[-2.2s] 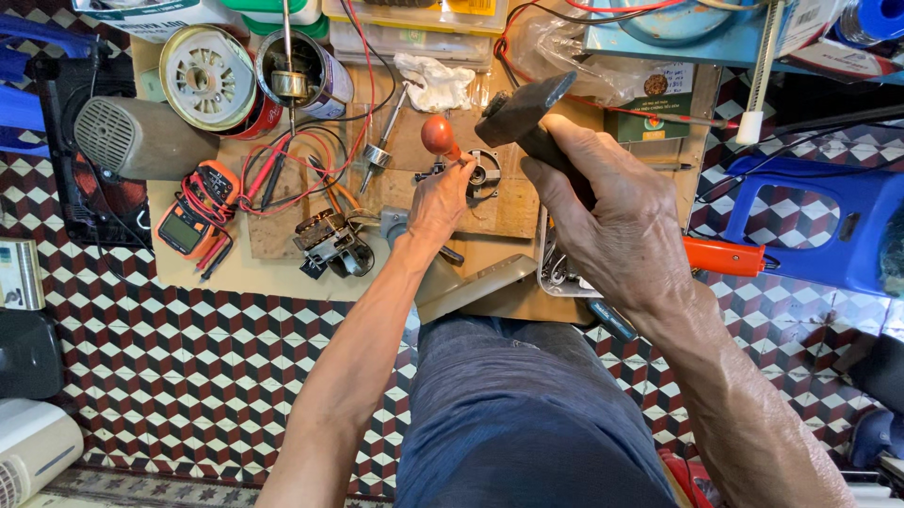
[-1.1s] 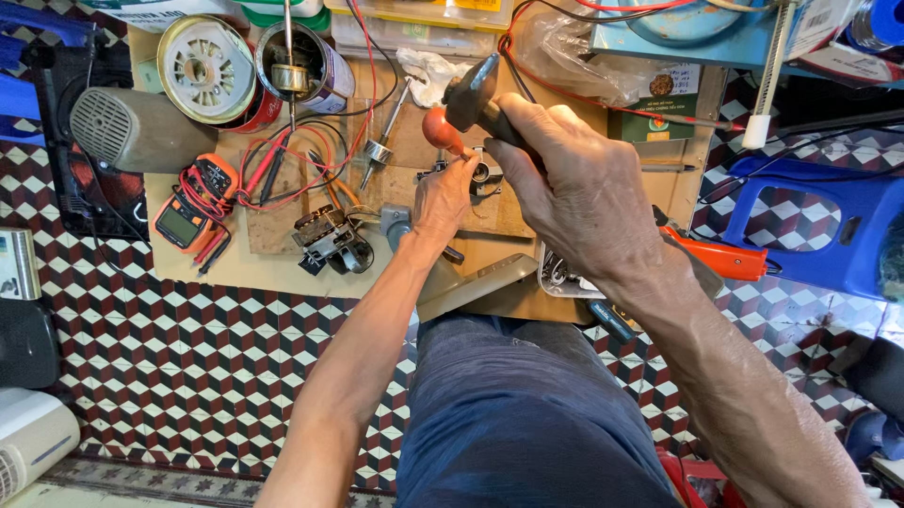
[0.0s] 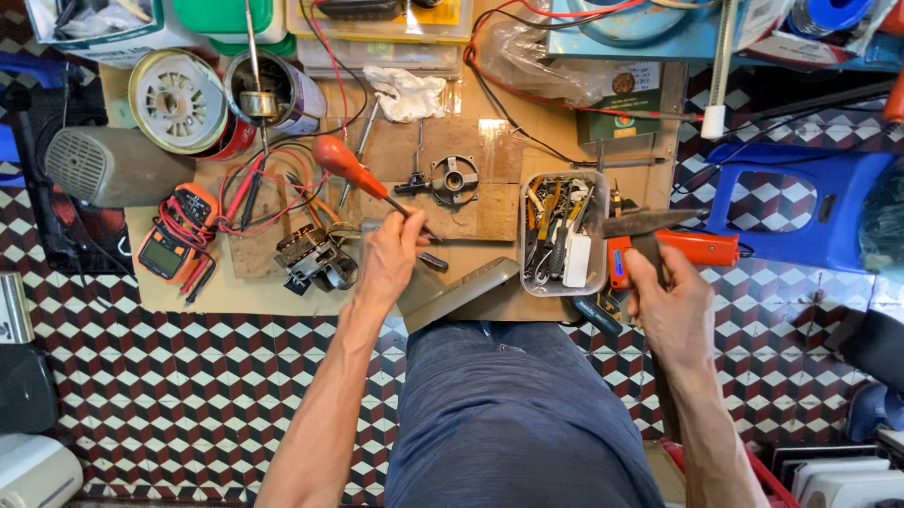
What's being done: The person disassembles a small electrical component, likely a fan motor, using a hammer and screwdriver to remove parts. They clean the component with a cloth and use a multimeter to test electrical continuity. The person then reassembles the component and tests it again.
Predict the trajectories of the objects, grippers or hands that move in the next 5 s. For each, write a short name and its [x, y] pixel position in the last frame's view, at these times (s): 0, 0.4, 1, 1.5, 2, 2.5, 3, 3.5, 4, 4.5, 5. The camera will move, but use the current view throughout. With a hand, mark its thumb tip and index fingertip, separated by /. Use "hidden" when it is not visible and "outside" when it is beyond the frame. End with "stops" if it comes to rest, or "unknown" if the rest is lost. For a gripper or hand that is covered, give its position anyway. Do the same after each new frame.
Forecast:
hammer with wooden handle: [648, 261] [632, 291] [588, 234] [552, 233] [528, 233] [536, 246] [544, 259] [552, 272] stops
red-handled screwdriver: [367, 182] [520, 226] [587, 176] stops
left hand: [419, 216]/[419, 218] [537, 276]/[531, 295] [543, 249]/[531, 237] outside outside outside outside outside [530, 237]/[537, 210] [668, 403]/[654, 384] [706, 370]/[679, 379]
right hand: [631, 254]/[628, 255] [620, 287]/[615, 282] [569, 237]/[579, 240] [537, 236]/[560, 224] [512, 214]/[529, 204] outside [398, 176]/[414, 156] [393, 207]/[407, 191] [529, 364]/[531, 345] [647, 487]/[640, 462] [696, 441]/[687, 423]

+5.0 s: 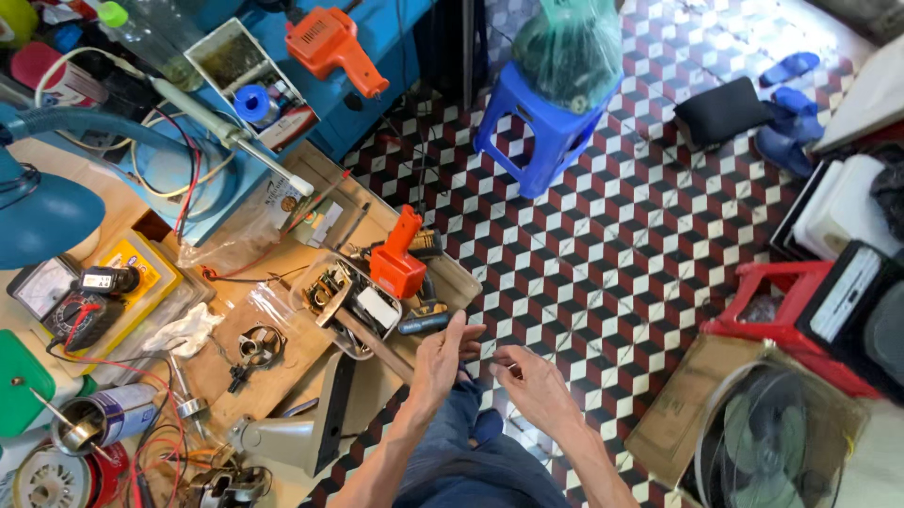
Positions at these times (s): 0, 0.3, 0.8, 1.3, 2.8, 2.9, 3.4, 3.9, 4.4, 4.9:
red-handled screwdriver: [312, 279] [312, 279] [312, 279] [312, 279] [467, 167] [465, 165] [480, 179] [507, 208] stops
black toolbox tray: hidden hidden hidden hidden [372, 91] [370, 93] [398, 94] [415, 115] [429, 126] [429, 126]
flat yellow tool package: hidden hidden hidden hidden hidden hidden [449, 116] [449, 116] [449, 116] [453, 146]
left hand: [456, 318]/[480, 329] [510, 233]/[504, 224] [526, 149]/[495, 148] [453, 153]/[434, 158] [375, 127]/[344, 111] [374, 131]/[343, 116] [414, 153]/[395, 139] [454, 188]/[437, 176] [466, 169]/[454, 165] [472, 167]/[462, 165]
right hand: [495, 368]/[497, 358] [538, 254]/[539, 238] [554, 127]/[561, 96] [485, 119]/[486, 97] [476, 163]/[480, 172] [474, 160]/[479, 170] [485, 167]/[490, 176] [519, 180]/[517, 180] [521, 177]/[522, 181] [521, 180]/[523, 183]

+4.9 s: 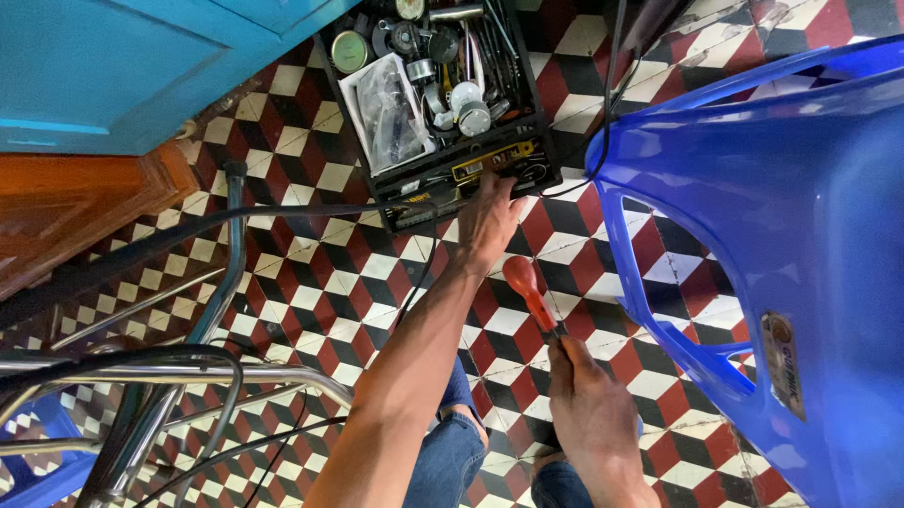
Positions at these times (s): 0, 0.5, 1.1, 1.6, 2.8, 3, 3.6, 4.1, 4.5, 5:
red-handled screwdriver: [540, 309] [541, 322] [526, 336] [518, 317] [533, 311] [536, 313] [543, 313] [564, 367] outside hidden
flat yellow tool package: [493, 161] [491, 169] [491, 169] [491, 169] [477, 166] [471, 166] [486, 192] [505, 227] stops
left hand: [525, 197]/[511, 179] [408, 202]/[409, 209] [434, 224]/[435, 201] [469, 195]/[463, 180] [508, 176]/[511, 167] [502, 175]/[503, 177] [499, 178]/[497, 181] [481, 238]/[486, 248] outside unknown
right hand: [557, 357]/[562, 351] [555, 360]/[550, 354] [543, 372]/[543, 374] [533, 362]/[539, 355] [542, 364]/[547, 360] [543, 363]/[551, 365] [546, 357]/[554, 353] [562, 406]/[554, 398] outside unknown

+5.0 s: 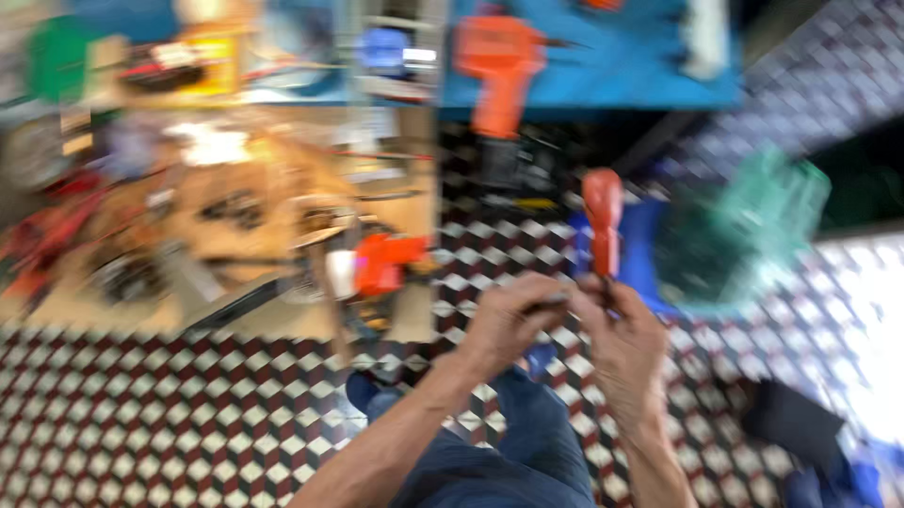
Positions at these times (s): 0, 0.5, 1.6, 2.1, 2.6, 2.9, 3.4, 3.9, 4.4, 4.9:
red-handled screwdriver: [605, 251] [323, 369] [200, 247] [204, 232] [262, 226] [301, 222] [280, 214] stops
small metal punch: [559, 296] [292, 440] [181, 273] [190, 262] [198, 235] [193, 231] [198, 211] [222, 214] stops
flat dark metal blade: [534, 306] [239, 453] [268, 281] [252, 257] stops
left hand: [570, 313]/[580, 289] [225, 464]/[247, 435] [241, 260]/[251, 260] [170, 256]/[202, 252] [179, 228]/[200, 233] [179, 220]/[199, 224] [191, 207]/[206, 205] [222, 217]/[224, 212] stops
right hand: [580, 293]/[581, 278] [307, 425]/[309, 432] [192, 282]/[195, 287] [194, 259]/[195, 267] [256, 249]/[257, 260] [297, 252]/[305, 251] [271, 254]/[288, 241] [261, 273]/[272, 260] [295, 275]/[311, 260] [296, 278]/[312, 261]

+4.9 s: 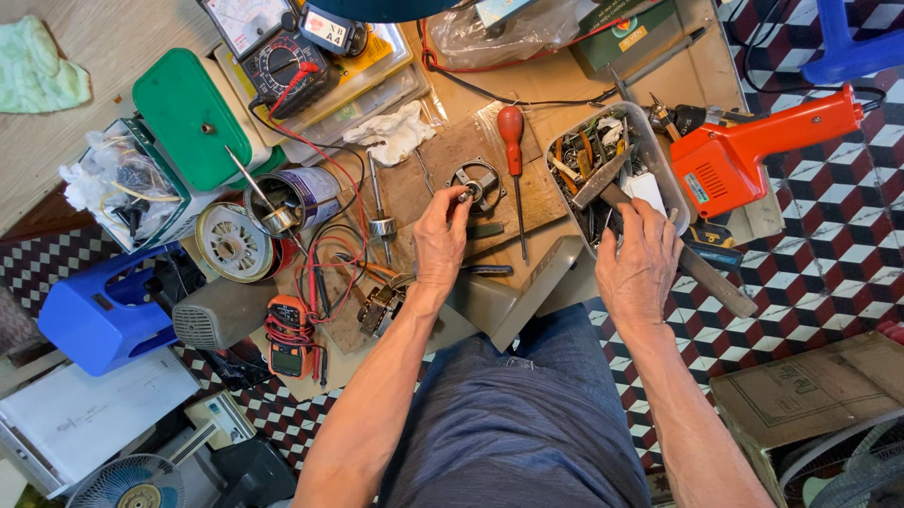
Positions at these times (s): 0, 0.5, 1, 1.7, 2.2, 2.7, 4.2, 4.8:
hammer with wooden handle: [670, 251] [668, 245] [654, 245] [530, 240] [558, 241] [569, 247] [543, 250] [516, 246]
small metal punch: [462, 196] [464, 194] [468, 196] [463, 196] [456, 189] [457, 196] [457, 207] [480, 205]
left hand: [466, 200]/[460, 190] [466, 200]/[462, 188] [465, 204]/[463, 189] [463, 203]/[459, 186] [461, 197]/[455, 191] [461, 197]/[456, 186] [477, 210]/[449, 186] [493, 220]/[470, 187]
right hand: [606, 235]/[622, 205] [620, 228]/[641, 195] [621, 231]/[636, 204] [515, 248]/[530, 216] [539, 253]/[555, 225] [552, 258]/[568, 235] [532, 260]/[545, 231] [508, 260]/[512, 225]

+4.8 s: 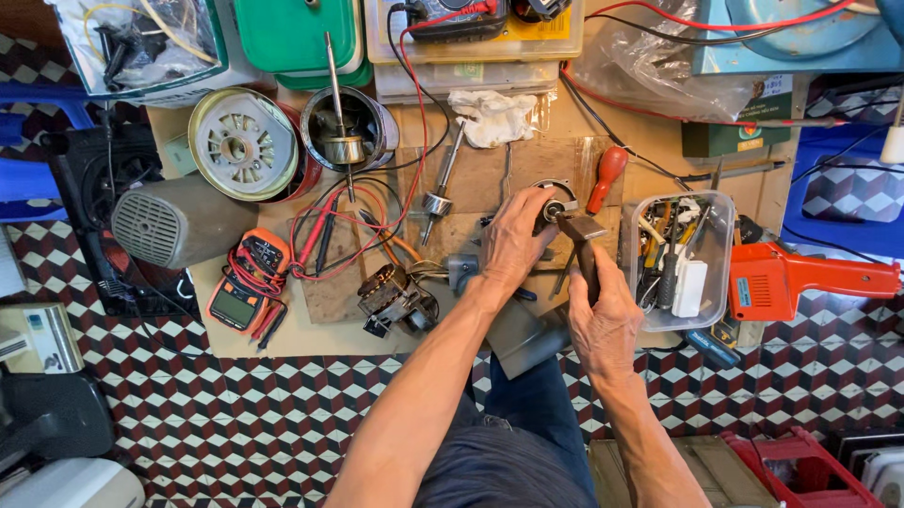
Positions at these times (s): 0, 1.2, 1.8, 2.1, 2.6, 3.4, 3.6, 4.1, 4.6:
hammer with wooden handle: [586, 264] [633, 295] [633, 294] [634, 294] [632, 297] [639, 297] [635, 296] [626, 296] [627, 296]
small metal punch: [551, 210] [566, 215] [538, 206] [535, 209] [521, 203] [526, 194] [531, 194] stops
left hand: [556, 229]/[551, 189] [567, 216]/[567, 204] [524, 194]/[536, 200] [518, 192]/[533, 196] [520, 219]/[511, 197] [531, 201]/[532, 186] [534, 200]/[536, 185] [541, 197]/[543, 178] [541, 198]/[540, 180]
right hand: [580, 274]/[598, 243] [618, 297]/[642, 275] [620, 300]/[639, 274] [621, 300]/[642, 275] [619, 301]/[635, 277] [625, 302]/[640, 281] [623, 301]/[638, 280] [614, 301]/[626, 281] [614, 300]/[625, 280]

